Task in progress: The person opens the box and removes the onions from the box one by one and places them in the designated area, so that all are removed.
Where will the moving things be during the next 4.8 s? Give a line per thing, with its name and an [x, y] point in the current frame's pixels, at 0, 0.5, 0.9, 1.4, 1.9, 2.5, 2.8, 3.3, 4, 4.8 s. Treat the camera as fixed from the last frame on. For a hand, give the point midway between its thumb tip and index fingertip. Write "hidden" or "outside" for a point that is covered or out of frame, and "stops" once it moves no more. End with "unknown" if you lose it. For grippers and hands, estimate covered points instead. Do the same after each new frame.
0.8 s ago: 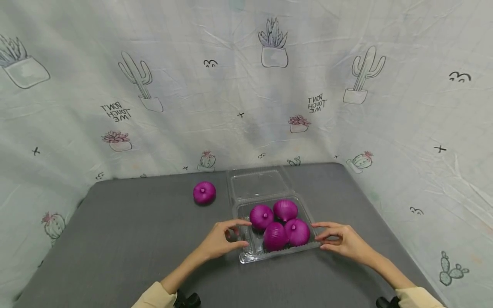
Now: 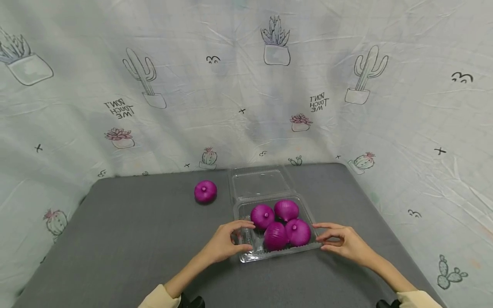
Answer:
purple onion: [276, 236] [276, 236] [276, 236] [276, 236] [276, 236] [276, 233] [275, 234] [275, 228] [268, 221] [250, 224]
left hand: [251, 239] [252, 238] [258, 235] [264, 234] [271, 234] [274, 234] [275, 237] [275, 230] [264, 222] [248, 227]

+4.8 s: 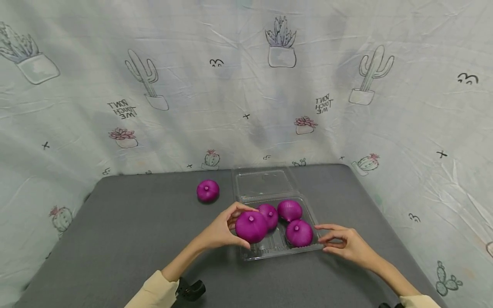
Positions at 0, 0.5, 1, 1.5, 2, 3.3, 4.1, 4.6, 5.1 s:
purple onion: [251, 227] [226, 246] [208, 249] [207, 239] [203, 229] [204, 219] stops
left hand: [250, 231] [228, 249] [209, 253] [206, 243] [203, 233] [204, 221] stops

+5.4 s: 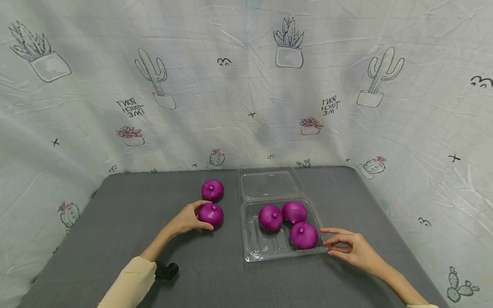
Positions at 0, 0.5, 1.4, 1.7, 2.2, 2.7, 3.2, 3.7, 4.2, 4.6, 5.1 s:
left hand: [209, 217] [209, 217] [197, 213] [197, 211] [229, 226] [252, 232] [271, 235] [285, 241] [291, 243] [292, 239] [295, 240]

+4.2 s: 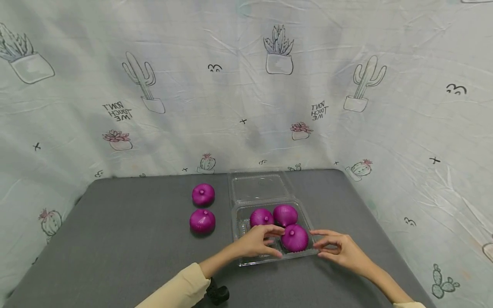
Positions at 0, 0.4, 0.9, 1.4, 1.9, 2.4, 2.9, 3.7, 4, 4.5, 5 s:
purple onion: [294, 239] [294, 239] [294, 239] [294, 239] [290, 239] [283, 237] [275, 235] [222, 272] [207, 272] [182, 257] [170, 234]
left hand: [282, 245] [284, 240] [286, 241] [292, 240] [291, 241] [287, 240] [279, 239] [228, 279] [213, 278] [185, 261] [173, 239]

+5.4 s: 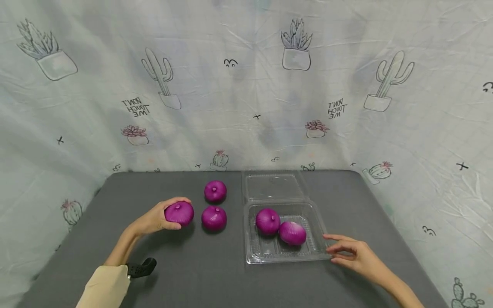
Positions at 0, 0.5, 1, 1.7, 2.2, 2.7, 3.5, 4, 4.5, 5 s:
purple onion: [180, 214] [180, 198] [186, 191] [192, 193] stops
left hand: [182, 215] [184, 199] [190, 192] [194, 192] [195, 191] [195, 190] [169, 189] [164, 196] [174, 206] [197, 225]

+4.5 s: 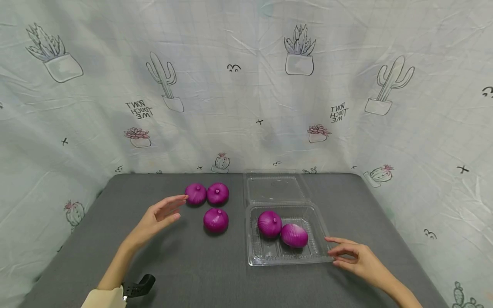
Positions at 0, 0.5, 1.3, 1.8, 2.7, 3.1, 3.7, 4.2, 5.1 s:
left hand: [177, 208] [200, 227] [239, 245] [253, 238] [255, 222] [255, 217] [251, 222] [263, 228] [269, 229]

